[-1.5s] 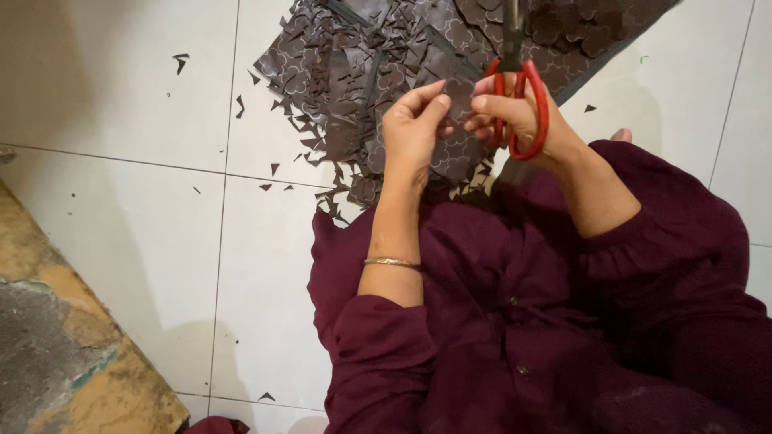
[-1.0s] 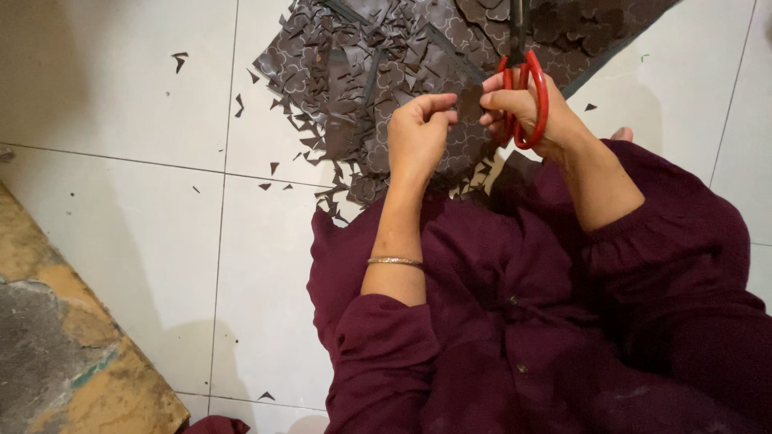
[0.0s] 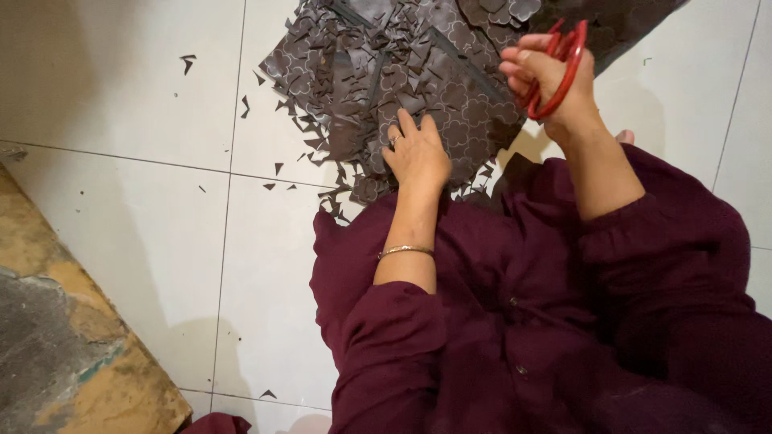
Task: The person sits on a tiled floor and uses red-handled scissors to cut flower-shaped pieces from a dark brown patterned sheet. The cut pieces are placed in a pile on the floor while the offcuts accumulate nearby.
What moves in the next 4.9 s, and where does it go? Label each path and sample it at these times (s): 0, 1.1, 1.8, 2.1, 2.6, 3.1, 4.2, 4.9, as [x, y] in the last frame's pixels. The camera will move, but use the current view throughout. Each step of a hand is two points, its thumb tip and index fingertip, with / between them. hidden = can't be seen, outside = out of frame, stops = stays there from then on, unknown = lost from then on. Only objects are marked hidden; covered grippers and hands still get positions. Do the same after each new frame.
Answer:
red-handled scissors: [567, 48] [578, 63] [588, 42] [601, 32] [606, 26] [634, 13] [486, 126] [478, 136]
brown flower-patterned sheet: [449, 118] [494, 56] [542, 74] [536, 56] [509, 51] [532, 36] outside outside
left hand: [434, 153]/[424, 114] [435, 128]/[409, 52] [469, 124]/[465, 99] [473, 126]/[479, 119] [468, 110]/[467, 93] [451, 114]/[457, 101] [390, 66]/[366, 39] [416, 79]/[400, 50]
right hand: [524, 48]/[523, 34] [547, 75]/[532, 94] [527, 94]/[538, 72] [531, 88]/[555, 73] [538, 68]/[551, 46] [560, 51]/[567, 34] [480, 150]/[464, 140] [475, 169]/[457, 158]

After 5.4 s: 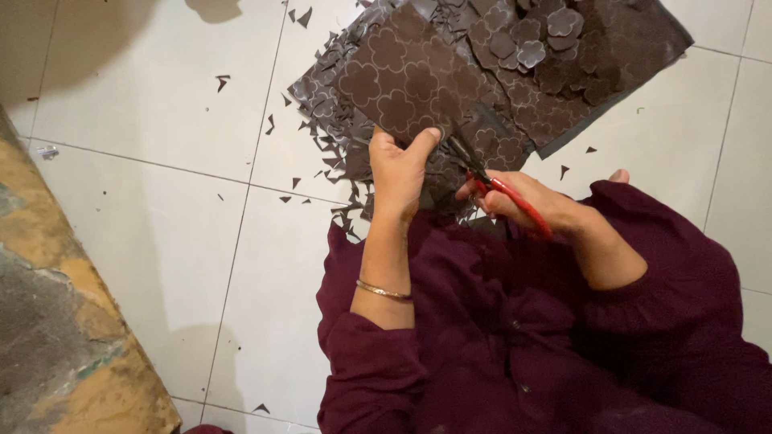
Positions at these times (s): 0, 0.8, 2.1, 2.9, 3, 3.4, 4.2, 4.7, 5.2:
brown flower-patterned sheet: [410, 76] [428, 85] [423, 87] [446, 95] [446, 95] [455, 97] [470, 103] [445, 114] [468, 118]
left hand: [433, 130]/[421, 108] [451, 136]/[440, 113] [453, 140]/[441, 113] [463, 152]/[407, 85] [464, 152]/[410, 85] [471, 158]/[415, 89] [483, 165]/[440, 96] [445, 133]/[429, 92] [460, 144]/[406, 70]
right hand: [480, 202]/[466, 198] [501, 191]/[478, 203] [514, 185]/[499, 209] [518, 185]/[488, 209] [516, 184]/[488, 209] [520, 185]/[487, 211] [520, 185]/[482, 209] [505, 191]/[484, 211] [519, 190]/[489, 212]

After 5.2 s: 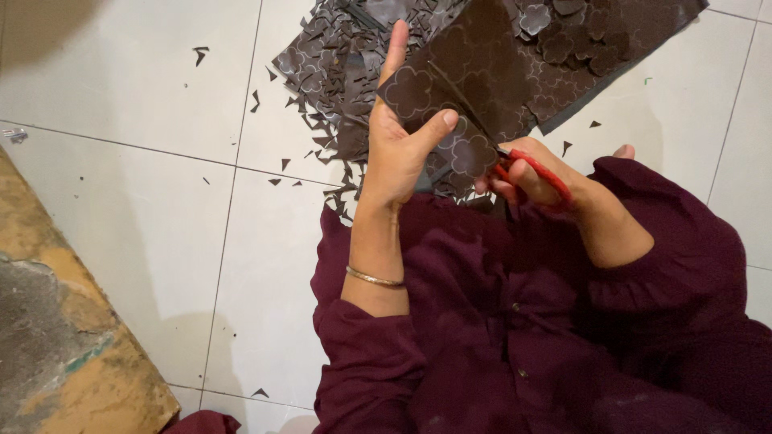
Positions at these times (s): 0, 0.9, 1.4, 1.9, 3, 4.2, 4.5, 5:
red-handled scissors: [499, 153] [498, 152] [496, 152] [494, 151] [490, 151] [513, 101] [472, 150] [477, 141]
brown flower-patterned sheet: [468, 87] [474, 90] [476, 94] [481, 95] [498, 96] [382, 70] stops
brown flower-patterned strip: hidden hidden hidden hidden hidden [427, 61] [419, 61] [462, 62]
left hand: [459, 116]/[399, 33] [458, 124]/[372, 34] [459, 125]/[368, 37] [462, 130]/[373, 38] [462, 139]/[378, 41] [417, 96]/[398, 67] [419, 94]/[393, 59] [447, 101]/[412, 57]
right hand: [524, 166]/[489, 190] [519, 162]/[496, 192] [519, 162]/[496, 197] [517, 158]/[511, 196] [523, 142]/[504, 188] [506, 110]/[479, 123] [475, 168]/[451, 163] [479, 169]/[454, 160]

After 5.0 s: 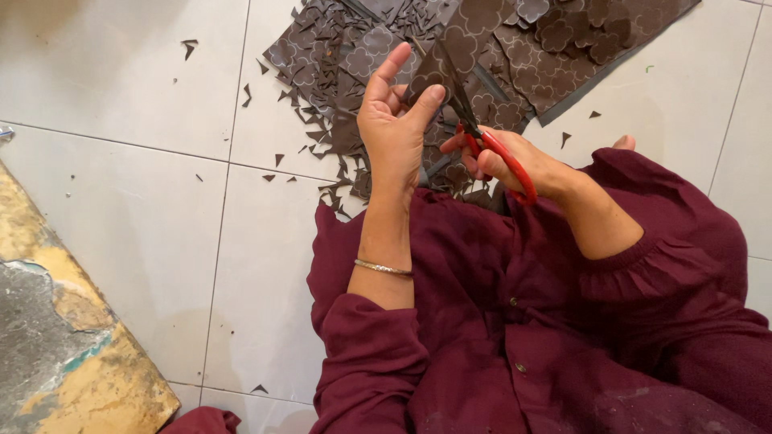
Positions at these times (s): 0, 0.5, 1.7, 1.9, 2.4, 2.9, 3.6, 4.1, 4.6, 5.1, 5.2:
red-handled scissors: [473, 130] [477, 129] [484, 130] [486, 130] [489, 126] [480, 128] [479, 129] [480, 129] [486, 120] stops
brown flower-patterned strip: [456, 46] [455, 45] [454, 47] [454, 66] [454, 66] hidden hidden hidden hidden hidden hidden
small brown flower cutout: hidden hidden hidden [414, 91] [409, 88] [427, 89] [429, 89] [426, 89] [423, 89] [433, 84] [433, 84]
left hand: [441, 90]/[406, 45] [440, 90]/[410, 47] [433, 94]/[400, 46] [432, 95]/[398, 45] [419, 92]/[398, 75] [440, 92]/[426, 69] [441, 95]/[419, 69] [439, 94]/[418, 69] [434, 98]/[420, 67] [439, 100]/[425, 76] [440, 97]/[428, 75]
right hand: [474, 159]/[449, 150] [503, 150]/[458, 163] [505, 146]/[488, 170] [506, 146]/[490, 171] [508, 136]/[492, 168] [479, 155]/[458, 139] [500, 146]/[462, 149] [495, 140]/[486, 167] [489, 143]/[466, 143] [486, 159]/[462, 146] [487, 158]/[464, 148]

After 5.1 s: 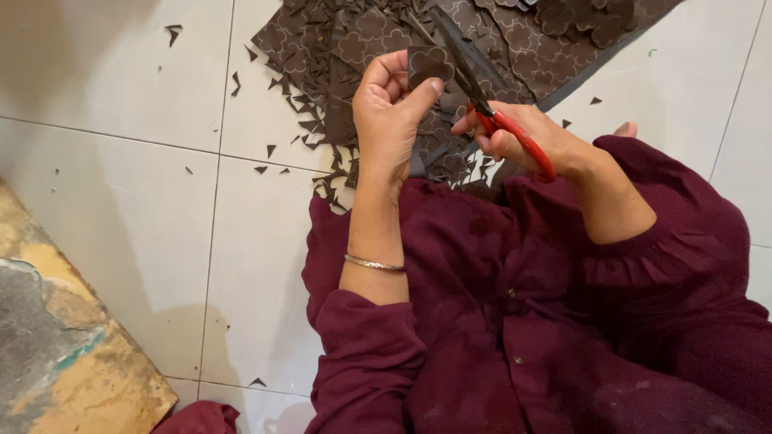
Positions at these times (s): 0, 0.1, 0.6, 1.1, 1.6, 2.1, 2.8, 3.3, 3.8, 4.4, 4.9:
red-handled scissors: [485, 110] [485, 109] [481, 114] [476, 114] [485, 103] [486, 112] [483, 115] [508, 117] [515, 70] [481, 100] [472, 114]
small brown flower cutout: [429, 66] [430, 66] [425, 66] [425, 64] [416, 62] [429, 73] [426, 73] [420, 88] [458, 84] [422, 69] [424, 67]
left hand: [435, 83]/[421, 57] [437, 80]/[424, 56] [436, 72]/[429, 63] [436, 67]/[430, 61] [424, 69]/[419, 62] [441, 79]/[437, 89] [438, 76]/[435, 85] [430, 91]/[425, 94] [457, 84]/[446, 76] [426, 70]/[413, 58] [428, 67]/[413, 59]
right hand: [485, 145]/[460, 132] [486, 144]/[462, 134] [490, 138]/[463, 137] [489, 132]/[466, 148] [485, 127]/[464, 129] [483, 147]/[463, 133] [503, 142]/[482, 156] [518, 138]/[512, 153] [479, 106]/[484, 101] [473, 121]/[459, 112] [467, 132]/[448, 131]

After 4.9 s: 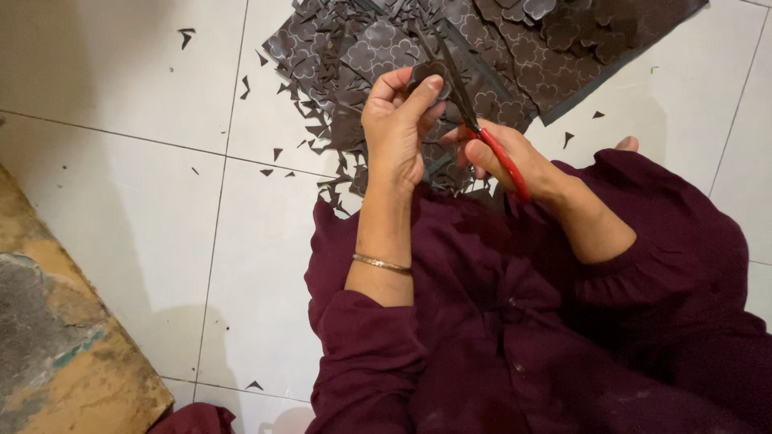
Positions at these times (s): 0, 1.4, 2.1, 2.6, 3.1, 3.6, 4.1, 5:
red-handled scissors: [474, 127] [480, 125] [496, 127] [500, 88] [595, 61] [585, 52] [595, 49] [574, 58]
brown flower-patterned strip: hidden hidden hidden hidden [484, 110] [485, 111] [489, 115] [490, 75]
small brown flower cutout: [429, 81] [432, 83] [426, 94] [477, 127] hidden hidden hidden hidden
left hand: [434, 81]/[419, 73] [439, 85]/[430, 69] [434, 98]/[426, 72] [456, 130]/[445, 72] [466, 156]/[478, 139] [480, 164]/[483, 141] [491, 167]/[495, 137] [474, 100]/[468, 54]
right hand: [469, 144]/[451, 142] [506, 136]/[462, 163] [522, 129]/[492, 171] [482, 119]/[485, 114] [568, 41]/[556, 45] [543, 62]/[539, 53] [551, 58]/[548, 49] [525, 71]/[527, 56]

